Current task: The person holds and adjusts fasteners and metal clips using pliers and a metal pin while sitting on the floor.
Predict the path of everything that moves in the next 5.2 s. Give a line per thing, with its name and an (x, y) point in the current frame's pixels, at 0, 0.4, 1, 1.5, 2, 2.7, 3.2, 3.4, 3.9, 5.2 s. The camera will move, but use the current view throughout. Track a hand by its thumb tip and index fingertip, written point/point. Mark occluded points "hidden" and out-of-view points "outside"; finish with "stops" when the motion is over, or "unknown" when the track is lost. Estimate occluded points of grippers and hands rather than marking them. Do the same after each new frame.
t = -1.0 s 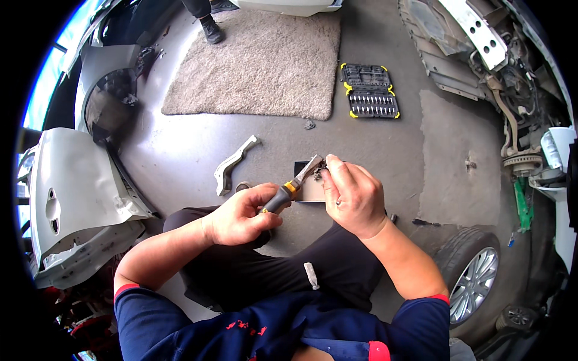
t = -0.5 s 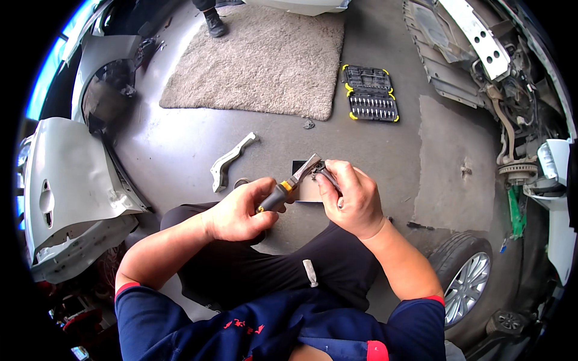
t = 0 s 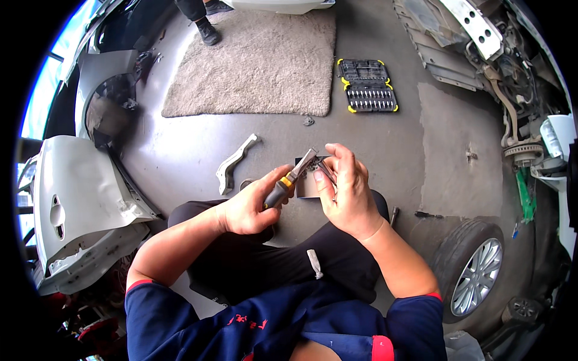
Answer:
pliers with yellow and gray handles: (289, 179) (292, 181) (292, 193) (293, 200) (297, 201) (304, 198) (302, 203) (302, 202) (304, 197) (302, 194)
metal T-handle socket wrench: (331, 179) (329, 184) (348, 187) (357, 196) (360, 205) (368, 207) (366, 208) (360, 212) (358, 206) (351, 199)
small metal clip with black screw: (315, 163) (319, 169) (325, 175) (325, 192) (328, 201) (335, 200) (335, 200) (337, 196) (336, 182) (334, 176)
left hand: (273, 215)/(290, 171) (274, 209)/(294, 165) (275, 216)/(302, 170) (278, 218)/(308, 171) (287, 203)/(311, 163) (290, 196)/(317, 166) (289, 213)/(316, 176) (290, 215)/(316, 176) (285, 216)/(309, 176) (285, 212)/(307, 172)
right hand: (316, 178)/(324, 156) (314, 183)/(339, 176) (361, 175)/(347, 150) (350, 199)/(333, 183) (342, 208)/(334, 195) (349, 205)/(338, 200) (351, 206)/(338, 195) (359, 201)/(342, 189) (340, 203)/(347, 189) (355, 186)/(332, 183)

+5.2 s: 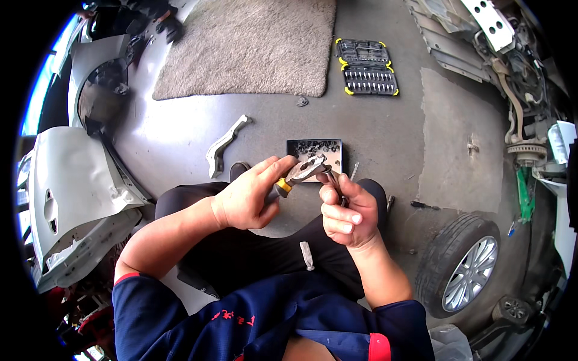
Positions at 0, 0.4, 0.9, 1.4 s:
metal T-handle socket wrench: (340, 191) (340, 211) (311, 212) (354, 194)
small metal clip with black screw: (322, 164) (324, 184) (324, 177) (325, 169)
left hand: (269, 202)/(293, 159) (268, 206)/(299, 166) (273, 211)/(282, 194) (271, 205)/(294, 172)
right hand: (346, 177)/(318, 173) (344, 193)/(324, 210) (318, 187)/(318, 175) (341, 178)/(318, 176)

